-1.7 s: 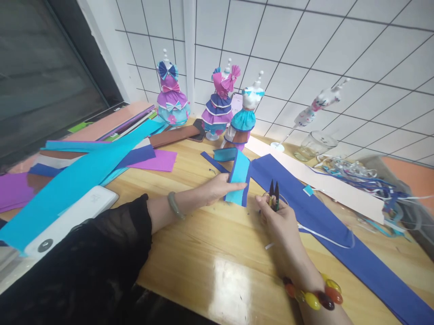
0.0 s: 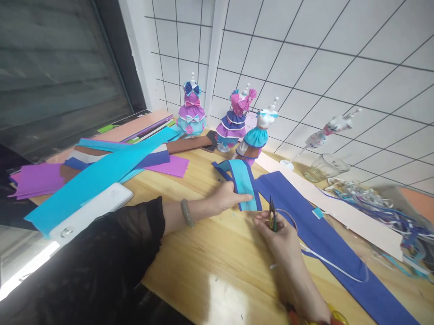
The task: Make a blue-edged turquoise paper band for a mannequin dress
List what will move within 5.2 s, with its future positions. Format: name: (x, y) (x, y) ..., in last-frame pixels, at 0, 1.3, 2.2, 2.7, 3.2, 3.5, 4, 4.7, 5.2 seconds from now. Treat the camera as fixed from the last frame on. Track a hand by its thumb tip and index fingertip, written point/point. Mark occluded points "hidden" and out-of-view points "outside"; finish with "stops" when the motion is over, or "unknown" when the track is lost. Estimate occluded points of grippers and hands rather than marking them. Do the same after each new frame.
black thread snips: (273, 214) (280, 215) (277, 215) (279, 217) (282, 216) (280, 215) (276, 216) (276, 214) (288, 215)
left hand: (257, 198)/(251, 196) (256, 204)/(253, 201) (255, 202)/(253, 202) (252, 189)/(245, 191) (255, 191)/(246, 192) (254, 198)/(248, 199) (252, 194)/(246, 196) (250, 190)/(244, 194) (250, 191)/(243, 198)
right hand: (254, 217)/(260, 217) (259, 214)/(265, 209) (255, 215)/(261, 212) (258, 215)/(261, 214) (262, 213)/(263, 209) (262, 213)/(263, 205) (255, 215)/(260, 207) (261, 215)/(268, 203) (269, 213)/(272, 206)

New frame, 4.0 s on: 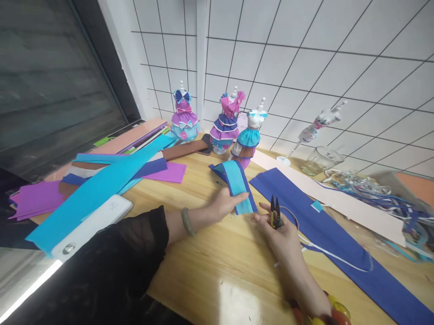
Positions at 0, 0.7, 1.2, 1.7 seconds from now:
black thread snips: (275, 213) (275, 211) (287, 211) (276, 211)
left hand: (250, 193)/(245, 196) (247, 190)/(242, 195) (247, 191)/(242, 198) (254, 201)/(250, 206)
right hand: (255, 214)/(259, 206) (260, 213)/(267, 201) (268, 211)/(271, 203) (256, 213)/(261, 203)

